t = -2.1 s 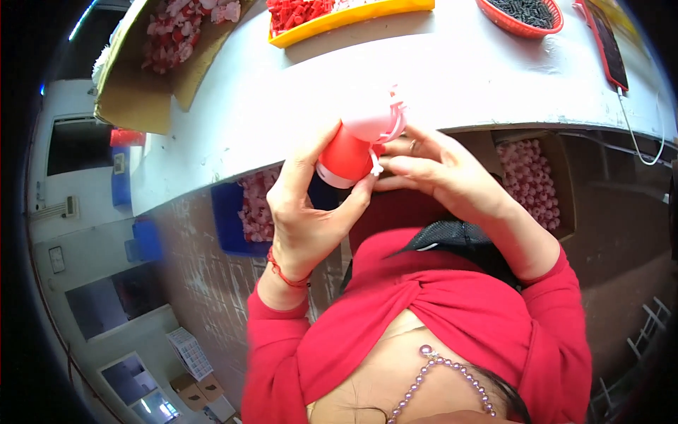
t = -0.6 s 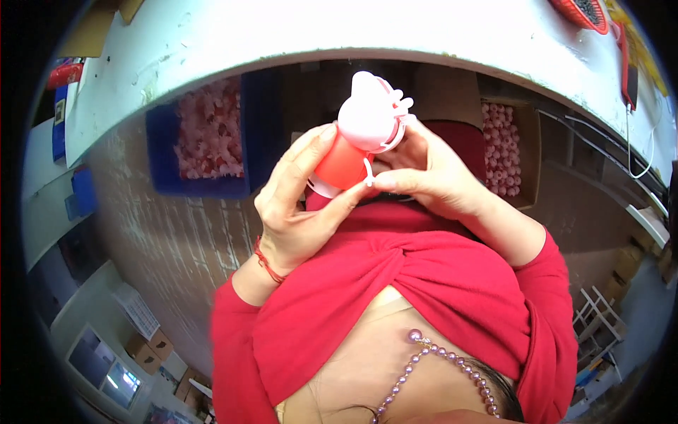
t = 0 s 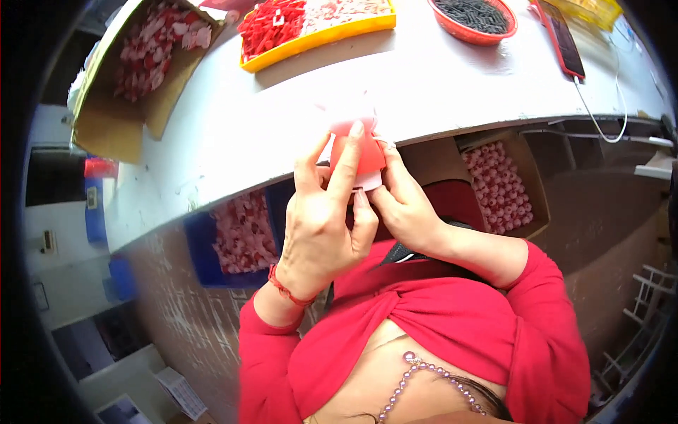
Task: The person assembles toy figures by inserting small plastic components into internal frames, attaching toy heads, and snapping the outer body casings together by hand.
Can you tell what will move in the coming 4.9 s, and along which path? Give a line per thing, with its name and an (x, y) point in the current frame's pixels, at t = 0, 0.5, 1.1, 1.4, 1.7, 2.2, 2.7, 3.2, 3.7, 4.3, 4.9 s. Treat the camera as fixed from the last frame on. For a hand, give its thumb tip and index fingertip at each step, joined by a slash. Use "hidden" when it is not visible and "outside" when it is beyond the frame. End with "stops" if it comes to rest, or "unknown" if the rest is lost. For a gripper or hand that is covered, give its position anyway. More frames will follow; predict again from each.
pink and red pig toy front half: (363, 144) (366, 160) (371, 155) (371, 155) (367, 156) (367, 151) (357, 146) (362, 149) (372, 108) (365, 109) (364, 105)
pink and red pig toy back shell: (354, 138) (367, 151) (279, 102) (279, 99) (279, 99) (279, 99) (279, 99) (279, 99) (274, 101) (284, 89) (265, 100)
left hand: (358, 189)/(356, 132) (354, 187)/(375, 142) (278, 135)/(290, 96) (334, 156)/(348, 128) (341, 150)/(352, 132) (351, 170)/(360, 154) (342, 173)/(350, 156) (338, 173)/(328, 133) (290, 123)/(270, 101) (322, 117)/(324, 116) (275, 114)/(251, 98)
right hand: (364, 182)/(366, 129) (374, 185)/(365, 153) (379, 178)/(367, 157) (379, 176)/(367, 158) (374, 179)/(363, 157) (375, 178)/(363, 158) (390, 168)/(353, 148) (394, 165)/(344, 151) (399, 141)/(349, 110) (394, 140)/(343, 111) (384, 137)/(344, 106)

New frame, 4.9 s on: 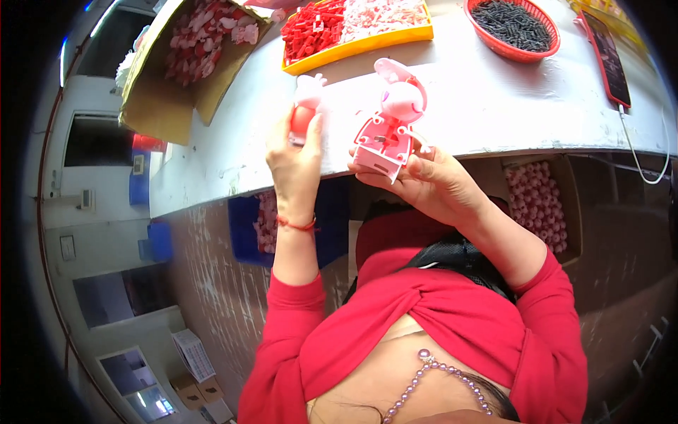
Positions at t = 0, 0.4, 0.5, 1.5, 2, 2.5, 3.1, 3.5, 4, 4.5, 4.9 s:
pink and red pig toy front half: (392, 125) (329, 116) (315, 118) (307, 109) (307, 108) (306, 107) (305, 107) (307, 106) (302, 107) (301, 111) (306, 106)
pink and red pig toy back shell: (305, 108) (263, 110) (252, 115) (227, 111) (227, 104) (244, 102) (237, 103) (238, 102) (239, 103) (222, 102) (235, 98)
left hand: (315, 121)/(293, 104) (283, 180)/(236, 110) (272, 183)/(228, 112) (216, 183)/(209, 115) (222, 172)/(207, 114) (240, 166)/(219, 109) (229, 167)/(217, 111) (221, 164)/(216, 110) (222, 166)/(218, 111) (208, 169)/(221, 114) (225, 163)/(228, 112)
right hand: (405, 160)/(376, 123) (328, 176)/(318, 119) (319, 178)/(308, 115) (304, 173)/(296, 109) (301, 173)/(297, 106) (300, 168)/(297, 107) (299, 166)/(300, 106) (302, 168)/(301, 107) (298, 170)/(298, 107) (296, 173)/(300, 108) (300, 166)/(305, 106)

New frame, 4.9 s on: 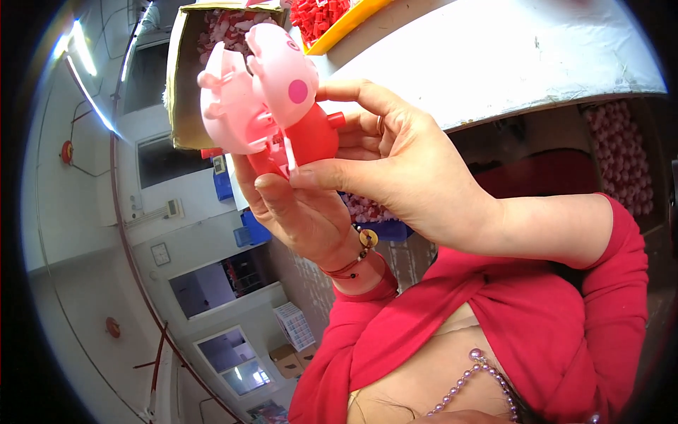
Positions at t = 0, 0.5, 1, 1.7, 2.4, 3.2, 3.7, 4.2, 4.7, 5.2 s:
pink and red pig toy front half: (297, 108) (316, 99) (317, 93) (319, 80) (403, 168) (467, 265) (464, 218) (476, 199) (481, 234) (461, 249)
pink and red pig toy back shell: (238, 119) (273, 114) (270, 108) (273, 93) (388, 156) (465, 251) (465, 240) (466, 228) (466, 214) (458, 234)
left hand: (245, 185)/(246, 128) (287, 174)/(249, 115) (290, 180)/(249, 116) (297, 156)/(245, 107) (410, 177)/(366, 142) (470, 272)/(462, 245) (454, 229)/(455, 213) (471, 216)/(478, 191) (482, 252)/(474, 207) (451, 261)/(453, 226)
right hand: (302, 178)/(305, 103) (327, 167)/(317, 94) (332, 156)/(316, 94) (331, 150)/(317, 80) (429, 198)/(423, 98) (483, 259)/(475, 238) (476, 193)/(472, 185) (478, 152)/(464, 153) (474, 182)/(464, 194) (465, 243)/(470, 217)

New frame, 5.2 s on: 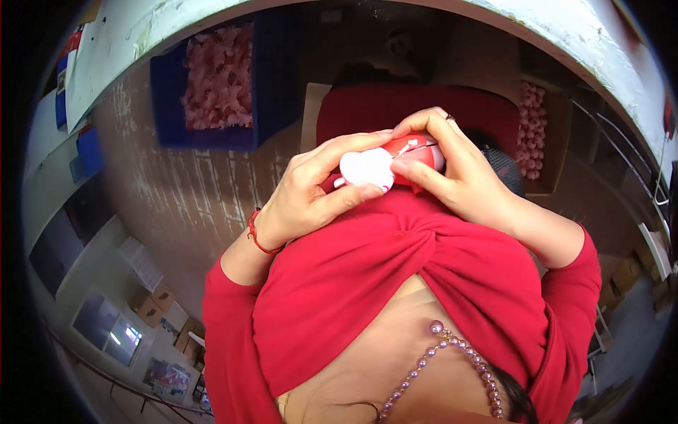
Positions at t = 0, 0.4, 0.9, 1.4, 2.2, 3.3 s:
pink and red pig toy front half: (392, 173) (398, 178) (405, 186) (386, 182) (386, 177) (461, 117)
pink and red pig toy back shell: (390, 152) (401, 156) (408, 168) (381, 170) (386, 154) (469, 94)
left hand: (376, 189)/(383, 138) (381, 190)/(385, 156) (399, 202)/(396, 171) (396, 192)/(385, 164) (374, 193)/(375, 143) (437, 67)/(440, 63)
right hand: (402, 166)/(408, 131) (418, 200)/(415, 144) (421, 201)/(414, 153) (385, 140)/(381, 132) (441, 135)/(413, 137) (463, 137)/(471, 86)

